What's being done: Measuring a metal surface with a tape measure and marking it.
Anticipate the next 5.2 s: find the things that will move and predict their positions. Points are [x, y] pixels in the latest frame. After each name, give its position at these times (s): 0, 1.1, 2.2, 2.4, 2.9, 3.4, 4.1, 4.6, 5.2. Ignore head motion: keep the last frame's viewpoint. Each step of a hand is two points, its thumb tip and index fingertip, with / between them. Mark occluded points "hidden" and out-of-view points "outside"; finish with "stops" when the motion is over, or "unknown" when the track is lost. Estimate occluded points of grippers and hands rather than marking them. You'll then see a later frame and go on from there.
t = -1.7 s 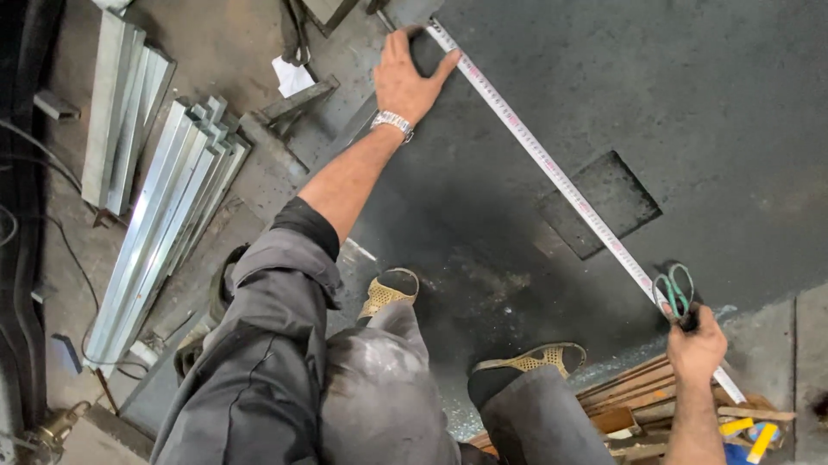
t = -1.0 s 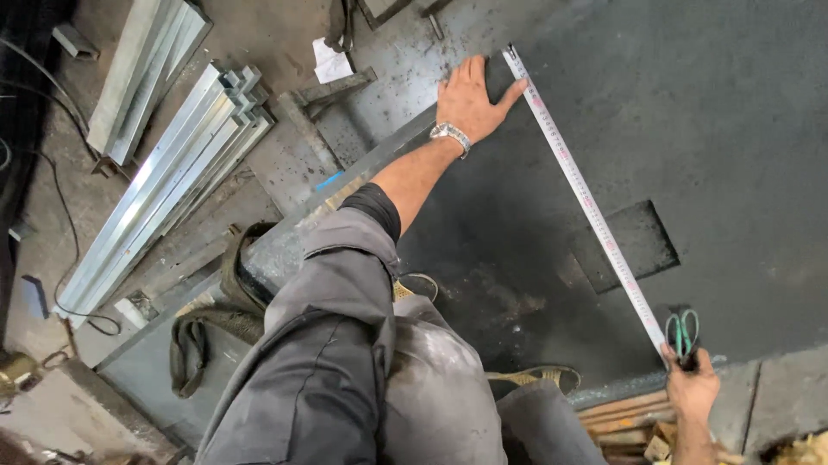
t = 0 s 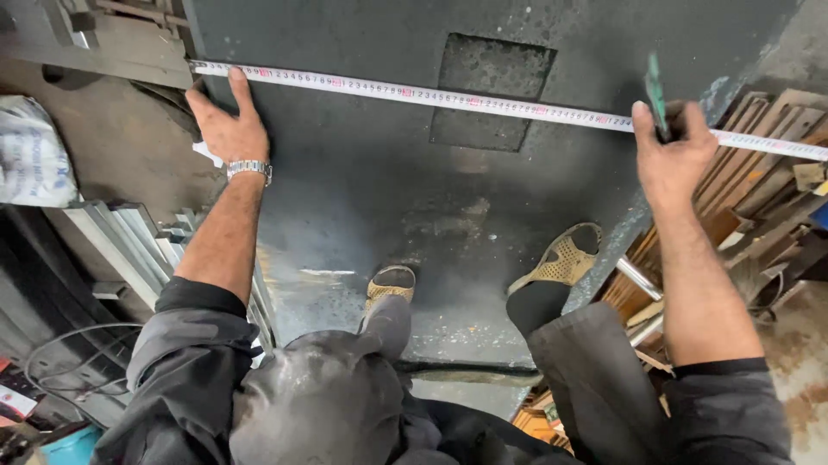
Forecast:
white measuring tape strip: [511, 108] [375, 128] [568, 107] [578, 104] [578, 103] [573, 103] [575, 104] [561, 99] [537, 103]
green-handled scissors: [659, 106] [672, 4] [667, 140] [665, 138] [661, 140] [659, 139] [655, 139] [664, 140] [629, 206]
left hand: [238, 70]/[202, 79] [224, 88]/[185, 96] [239, 67]/[175, 82] [247, 65]/[186, 79] [244, 65]/[194, 82] [242, 65]/[183, 77] [243, 67]/[188, 81] [240, 63]/[181, 70] [225, 67]/[179, 79]
right hand: [640, 115]/[660, 128] outside/[631, 37] [642, 157]/[711, 149] [639, 152]/[710, 140] [635, 154]/[703, 138] [631, 153]/[700, 139] [628, 152]/[699, 138] [643, 149]/[699, 137] [628, 177]/[621, 178]

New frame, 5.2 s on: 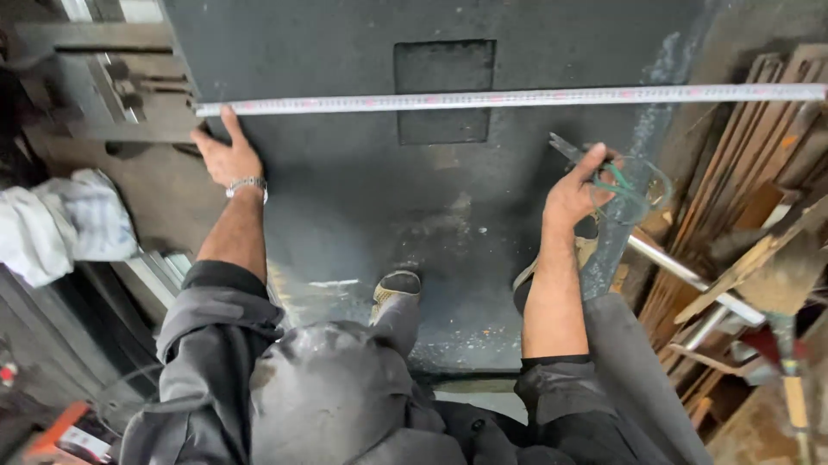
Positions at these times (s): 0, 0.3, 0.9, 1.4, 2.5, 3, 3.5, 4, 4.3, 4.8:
white measuring tape strip: [511, 98] [501, 98] [465, 139] [454, 148] [455, 146] [449, 146] [453, 148] [458, 144] [426, 149] [345, 124]
green-handled scissors: [605, 174] [581, 181] [510, 142] [490, 121] [488, 105] [495, 119] [493, 99] [490, 153] [443, 169] [382, 169]
left hand: [228, 110]/[196, 127] [228, 109]/[201, 126] [238, 119]/[189, 102] [238, 119]/[192, 103] [239, 119]/[194, 102] [237, 119]/[192, 102] [238, 120]/[194, 103] [238, 116]/[193, 100] [241, 119]/[190, 107] [253, 70]/[270, 70]
right hand: [597, 146]/[594, 149] [554, 143]/[566, 152] [470, 104]/[477, 105] [449, 92]/[456, 92] [447, 77]/[455, 79] [452, 95]/[458, 100] [452, 70]/[458, 74] [448, 109]/[446, 101] [443, 149]/[439, 138] [376, 125]/[372, 104]

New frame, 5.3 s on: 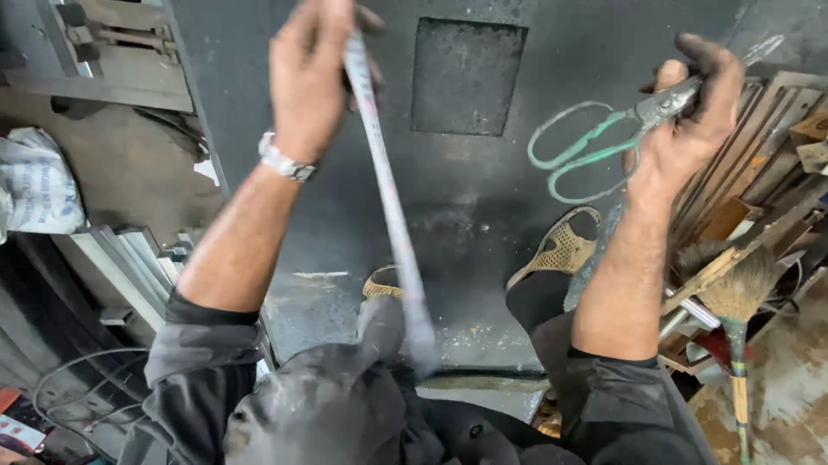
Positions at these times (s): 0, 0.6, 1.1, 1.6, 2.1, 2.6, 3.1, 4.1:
white measuring tape strip: [378, 149] [434, 188] [431, 189] [441, 190] [439, 188] [437, 190] [430, 182] [408, 196]
green-handled scissors: [640, 116] [575, 153] [542, 141] [517, 128] [513, 120] [511, 118] [498, 110] [504, 110]
left hand: outside/[360, 25] [436, 204]/[427, 206] [430, 223]/[423, 221] [444, 160]/[429, 160] [442, 154]/[430, 149] [441, 155]/[430, 151] [433, 156]/[422, 150] [407, 167]/[399, 163]
right hand: [670, 61]/[685, 44] [553, 96]/[549, 78] [500, 98]/[508, 84] [475, 86]/[484, 79] [470, 78]/[473, 74] [467, 79]/[470, 74] [461, 73]/[468, 69] [456, 75]/[461, 73]

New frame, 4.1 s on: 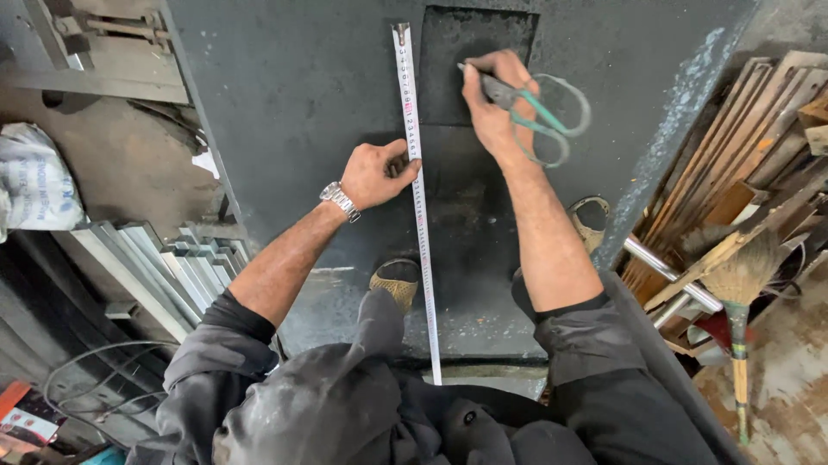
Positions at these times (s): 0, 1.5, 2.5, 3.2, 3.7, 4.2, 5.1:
white measuring tape strip: [419, 194] [420, 190] [419, 186] [423, 172] [708, 240] [785, 324] [758, 400]
green-handled scissors: [520, 106] [524, 112] [528, 97] [460, 209] [743, 283] [738, 323] [733, 365]
left hand: [418, 164]/[409, 160] [417, 161]/[410, 153] [419, 161]/[408, 155] [387, 89]/[380, 103] [565, 72]/[548, 82] [668, 353]/[653, 320] outside
right hand: [470, 70]/[475, 68] [493, 68]/[506, 71] [491, 70]/[490, 69] [451, 217]/[456, 204] [693, 277]/[687, 276] unknown

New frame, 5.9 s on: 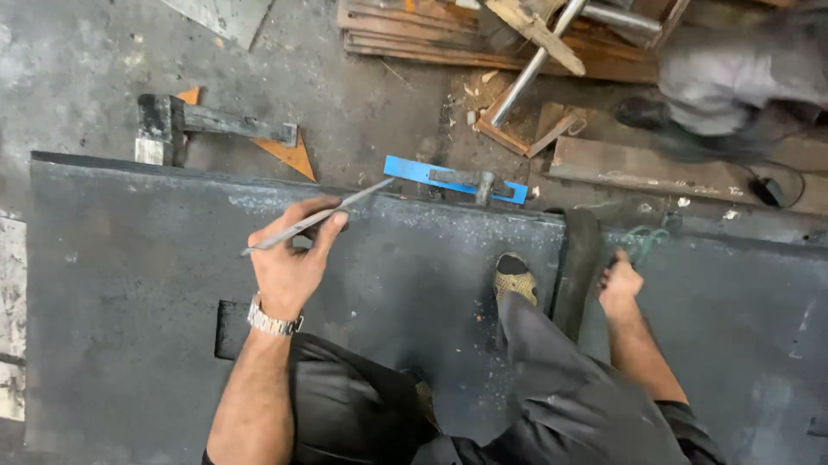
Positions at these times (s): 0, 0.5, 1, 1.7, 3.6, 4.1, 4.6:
white measuring tape strip: [317, 217] [397, 215] [431, 211] [446, 216] hidden hidden hidden
green-handled scissors: [630, 254] [638, 286] [634, 288] [633, 288] [590, 207] [639, 226] [697, 248]
left hand: [343, 216]/[333, 200] [413, 224]/[402, 211] [446, 229]/[443, 210] [459, 236]/[459, 214] unknown
right hand: [616, 246]/[609, 261] [631, 275]/[627, 296] [628, 275]/[626, 298] [627, 274]/[623, 297] [590, 203]/[601, 211] [594, 214]/[607, 214] [688, 237]/[664, 251]

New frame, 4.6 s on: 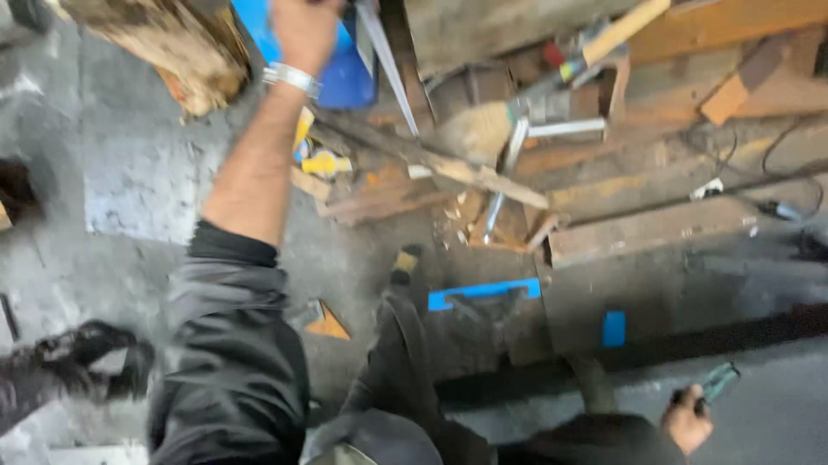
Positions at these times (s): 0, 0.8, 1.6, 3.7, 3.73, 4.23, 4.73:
white measuring tape strip: hidden [382, 7] outside stops
green-handled scissors: [709, 390] [643, 377] outside hidden hidden hidden hidden
right hand: [696, 383]/[680, 390] [631, 383]/[633, 397] outside unknown

